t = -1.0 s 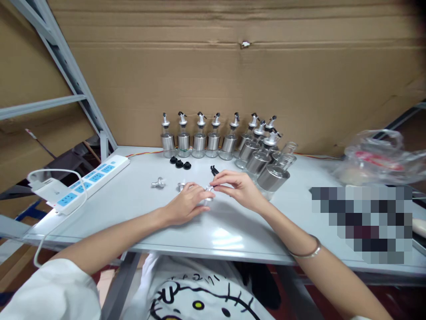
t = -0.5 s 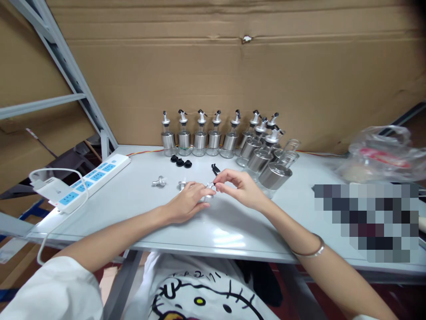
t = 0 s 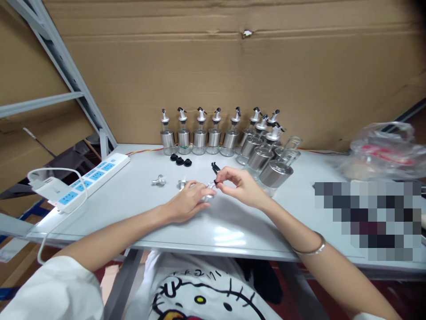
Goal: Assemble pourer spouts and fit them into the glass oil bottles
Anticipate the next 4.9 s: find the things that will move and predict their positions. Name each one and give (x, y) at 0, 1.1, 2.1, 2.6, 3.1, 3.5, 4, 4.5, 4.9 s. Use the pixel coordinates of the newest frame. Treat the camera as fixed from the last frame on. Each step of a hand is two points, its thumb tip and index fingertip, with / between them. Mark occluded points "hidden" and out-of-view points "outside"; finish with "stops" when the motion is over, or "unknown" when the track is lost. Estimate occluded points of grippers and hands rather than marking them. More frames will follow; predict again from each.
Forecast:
silver pourer spout: (211, 188) (213, 194) (213, 196) (210, 195) (214, 186) (216, 182) (219, 183) (219, 179) (216, 182)
black ribbed stopper: (188, 163) (188, 163) (188, 163) (188, 163) (188, 163) (189, 163) (200, 175) (204, 182) (203, 181)
left hand: (209, 204)/(215, 196) (210, 209)/(216, 200) (210, 212)/(220, 203) (209, 208)/(216, 188) (191, 168)/(193, 159) (187, 161)/(189, 162) (205, 180)/(201, 176) (206, 181)/(203, 182) (204, 180)/(201, 182)
right hand: (218, 185)/(218, 184) (217, 188)/(218, 187) (219, 190)/(211, 192) (219, 190)/(210, 187) (214, 182)/(214, 183) (217, 177)/(216, 179) (222, 181)/(225, 180) (220, 179)/(224, 176) (215, 183)/(220, 179)

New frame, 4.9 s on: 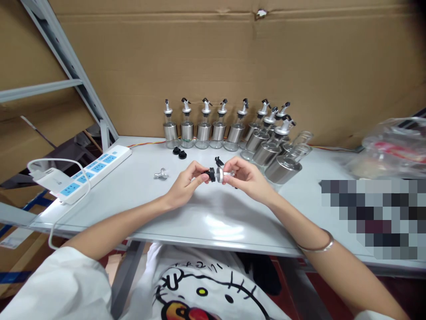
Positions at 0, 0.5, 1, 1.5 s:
right hand: (221, 177)/(226, 174) (219, 184)/(226, 181) (220, 179)/(222, 177) (217, 175)/(215, 173)

